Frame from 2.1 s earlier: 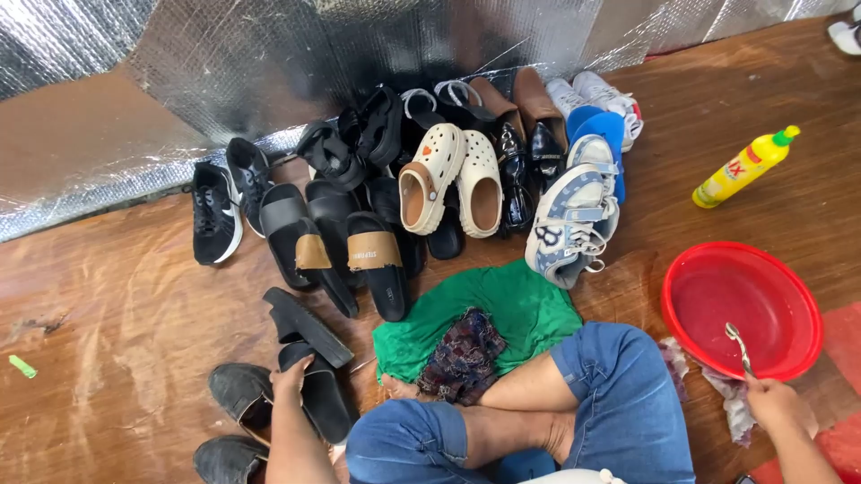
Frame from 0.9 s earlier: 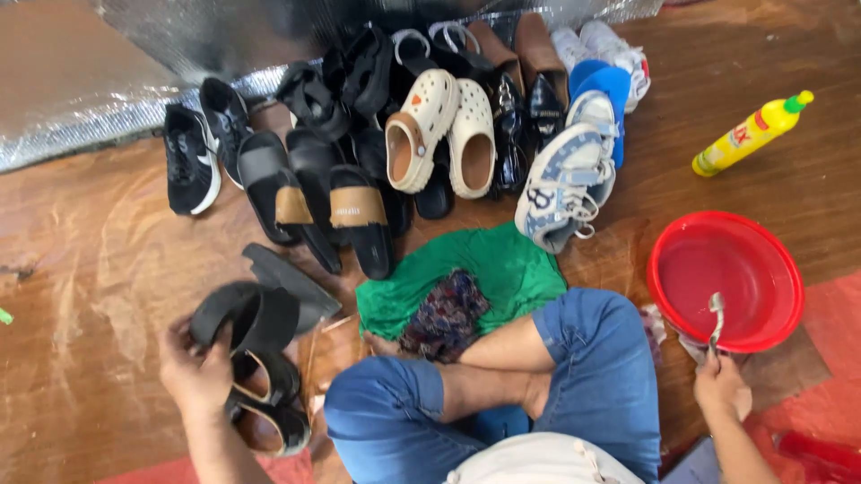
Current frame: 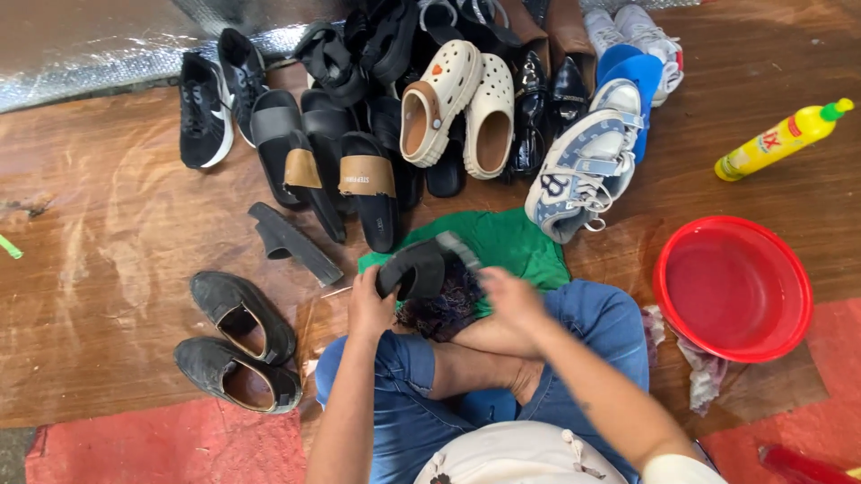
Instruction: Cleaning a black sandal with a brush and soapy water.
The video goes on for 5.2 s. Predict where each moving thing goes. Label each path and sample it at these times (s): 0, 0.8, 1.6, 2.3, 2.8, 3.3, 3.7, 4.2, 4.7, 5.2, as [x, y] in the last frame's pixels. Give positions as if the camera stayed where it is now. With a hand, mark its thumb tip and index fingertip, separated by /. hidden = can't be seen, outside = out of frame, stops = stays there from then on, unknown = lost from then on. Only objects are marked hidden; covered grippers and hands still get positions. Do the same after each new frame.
toothbrush: [464, 255] [409, 292] [452, 265] [440, 264] [442, 266] [419, 278] [460, 261] [422, 269] [421, 262] [410, 280]
left hand: [400, 288]/[381, 270] [382, 303]/[369, 288] [382, 304]/[366, 293] [387, 301]/[370, 288] [385, 298]/[369, 282] [386, 294]/[367, 282] [384, 292]/[363, 281] [389, 294]/[371, 273] [391, 292]/[378, 271] [393, 293]/[378, 269]
right hand: [490, 287]/[481, 271] [435, 318]/[429, 308] [466, 288]/[462, 286] [458, 285]/[455, 283] [457, 292]/[455, 288] [443, 300]/[436, 289] [472, 285]/[471, 279] [446, 294]/[440, 283] [447, 287]/[440, 276] [439, 306]/[433, 292]

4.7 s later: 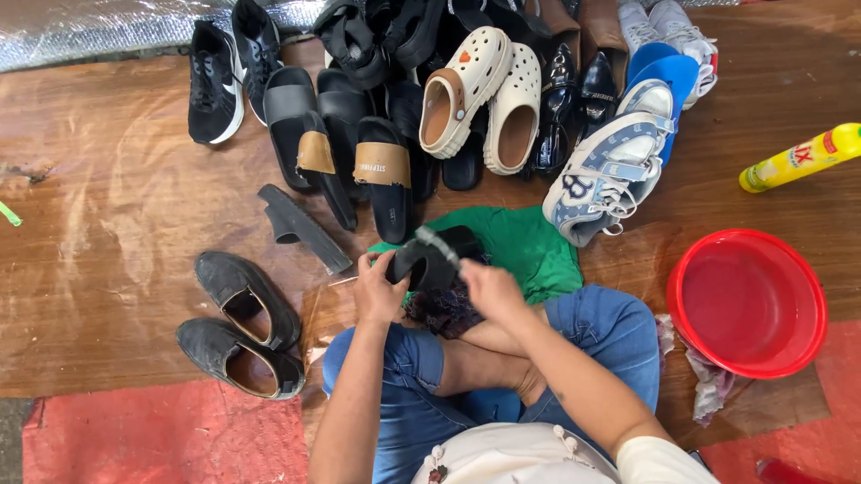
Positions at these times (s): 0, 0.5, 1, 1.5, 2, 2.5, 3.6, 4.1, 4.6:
black slide sandal: [433, 259] [432, 255] [425, 251] [425, 261] [414, 250] [436, 249] [411, 252] [416, 249] [418, 243]
toothbrush: [441, 247] [428, 265] [424, 272] [461, 253] [454, 259] [440, 246] [443, 244] [425, 254] [417, 270]
left hand: [407, 276]/[394, 253] [409, 277]/[395, 251] [400, 268]/[378, 254] [396, 277]/[374, 261] [395, 264]/[381, 265] [377, 232]/[395, 240] [402, 251]/[401, 251] [374, 255]/[409, 248] [349, 242]/[398, 231]
right hand: [467, 275]/[459, 263] [456, 295]/[450, 279] [453, 300]/[445, 284] [480, 280]/[477, 268] [475, 286]/[463, 267] [465, 278]/[454, 256] [463, 275]/[455, 255] [456, 285]/[441, 264] [452, 295]/[435, 276]

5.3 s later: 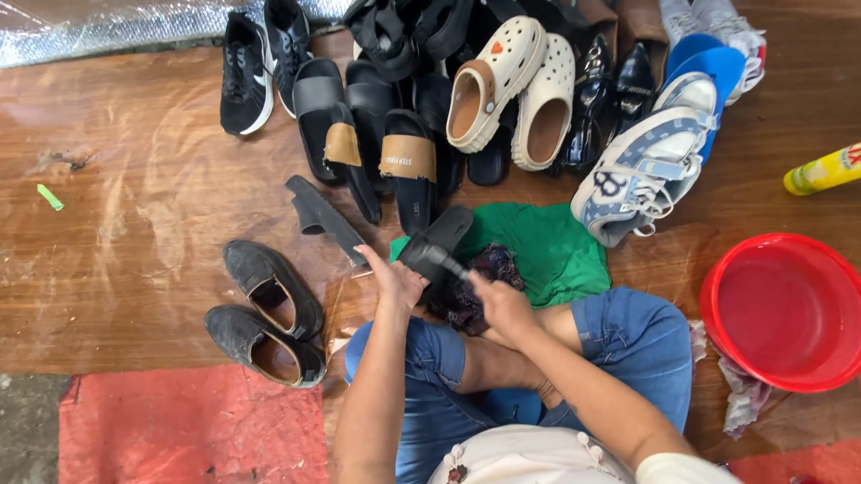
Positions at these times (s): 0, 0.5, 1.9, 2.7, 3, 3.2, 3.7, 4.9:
toothbrush: [448, 263] [449, 273] [455, 257] [448, 260] [444, 263] [466, 251] [478, 245] [464, 223]
left hand: [356, 240]/[414, 242] [356, 236]/[409, 248] [402, 235]/[405, 236] [412, 254]/[402, 260] [410, 255]/[400, 260] [411, 255]/[402, 261] [416, 253]/[396, 255] [426, 252]/[410, 239]
right hand: [483, 295]/[468, 275] [481, 301]/[466, 282] [484, 285]/[473, 269] [471, 288]/[461, 274] [469, 286]/[458, 269] [487, 280]/[477, 276] [500, 272]/[492, 257] [476, 210]/[468, 214]

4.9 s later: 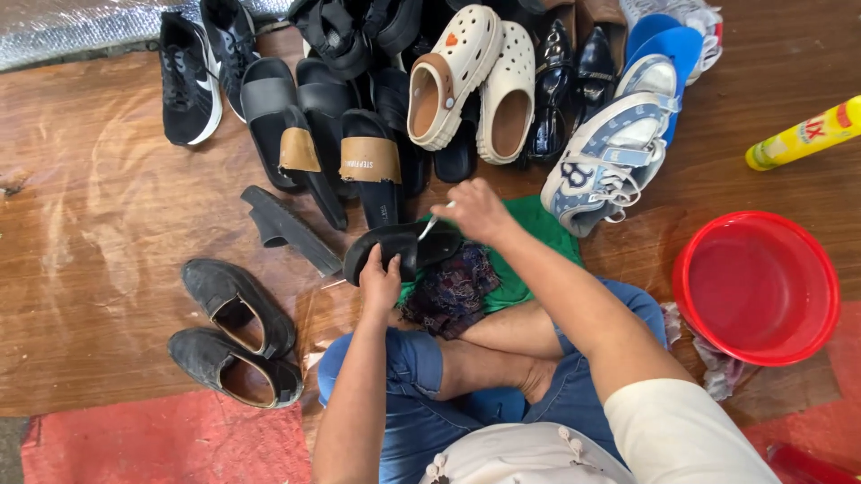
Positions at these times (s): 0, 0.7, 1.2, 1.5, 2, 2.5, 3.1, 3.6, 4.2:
toothbrush: [433, 222] [425, 282] [459, 241] [456, 250] [453, 232] [425, 255] [450, 228] [470, 232] [573, 240]
left hand: [396, 255]/[379, 243] [389, 256]/[365, 256] [384, 261]/[378, 265] [382, 259]/[376, 264] [382, 254]/[377, 259] [337, 242]/[389, 231] [364, 224]/[384, 229] [399, 238]/[389, 233] [425, 251]/[406, 246]
right hand: [445, 208]/[437, 212] [445, 303]/[435, 292] [480, 266]/[477, 255] [475, 274]/[475, 270] [476, 254]/[471, 247] [455, 282]/[444, 266] [472, 257]/[466, 241] [494, 266]/[483, 241] [585, 280]/[586, 255]

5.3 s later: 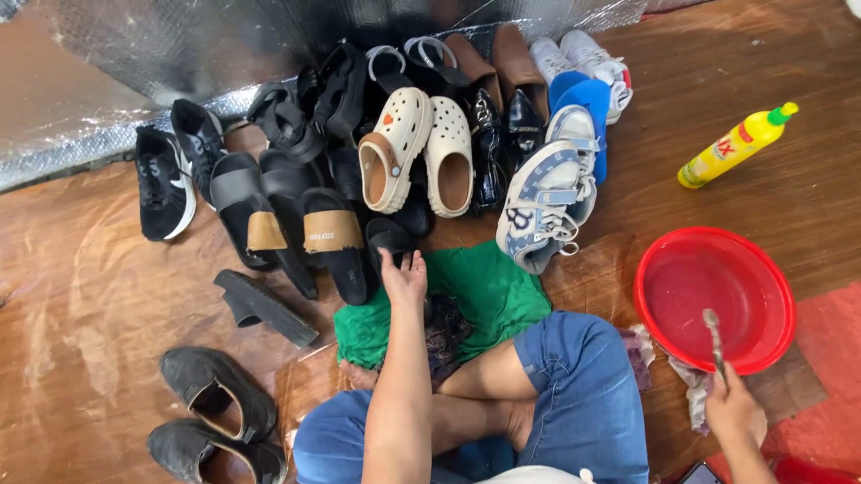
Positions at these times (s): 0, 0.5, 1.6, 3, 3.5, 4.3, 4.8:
black slide sandal: [391, 246] [342, 258] [300, 305] [311, 303] [306, 308] [302, 305] [297, 308]
toothbrush: [717, 344] [729, 329] [379, 287] [375, 285] [376, 283] [358, 287] [356, 281]
left hand: [381, 249]/[403, 249] [325, 274]/[337, 276] [338, 291]/[326, 293] [345, 292]/[333, 290] [342, 295]/[324, 297] [335, 299]/[324, 295] [348, 306]/[340, 302]
right hand: [719, 377]/[727, 360] [725, 365]/[737, 352] [421, 293]/[398, 281] [416, 292]/[395, 282] [417, 288]/[398, 278] [399, 314]/[383, 296] [393, 318]/[377, 297]

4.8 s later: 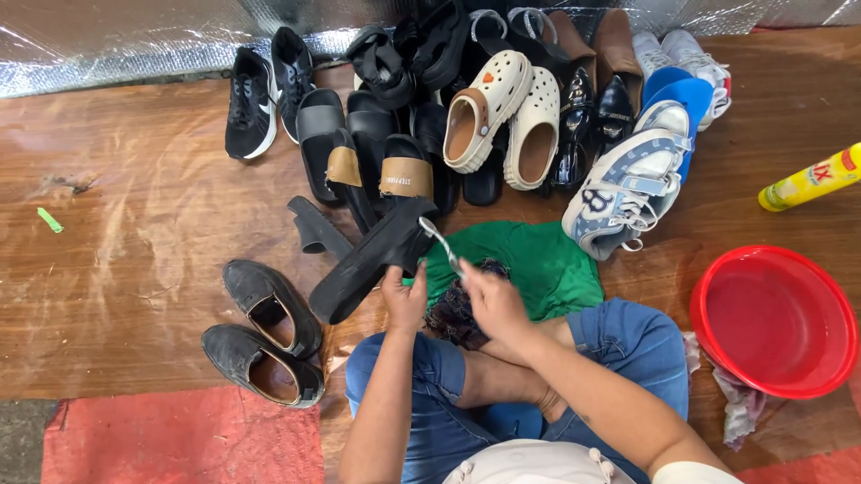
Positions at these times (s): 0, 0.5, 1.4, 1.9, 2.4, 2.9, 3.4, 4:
black slide sandal: [377, 258] [372, 261] [373, 265] [374, 262] [372, 260] [377, 259] [385, 250] [402, 255]
toothbrush: [441, 242] [413, 275] [434, 225] [400, 266] [420, 239] [442, 224] [441, 227] [445, 266]
left hand: [423, 267]/[418, 261] [418, 267]/[413, 265] [425, 267]/[424, 269] [420, 268]/[422, 271] [420, 266]/[419, 268] [427, 267]/[426, 263] [375, 254]/[375, 246] [372, 252]/[378, 252]
right hand: [470, 284]/[457, 262] [455, 302]/[439, 281] [462, 256]/[452, 237] [443, 294]/[429, 274] [455, 277]/[444, 258] [472, 261]/[462, 239] [469, 263]/[459, 243] [477, 289]/[464, 270]

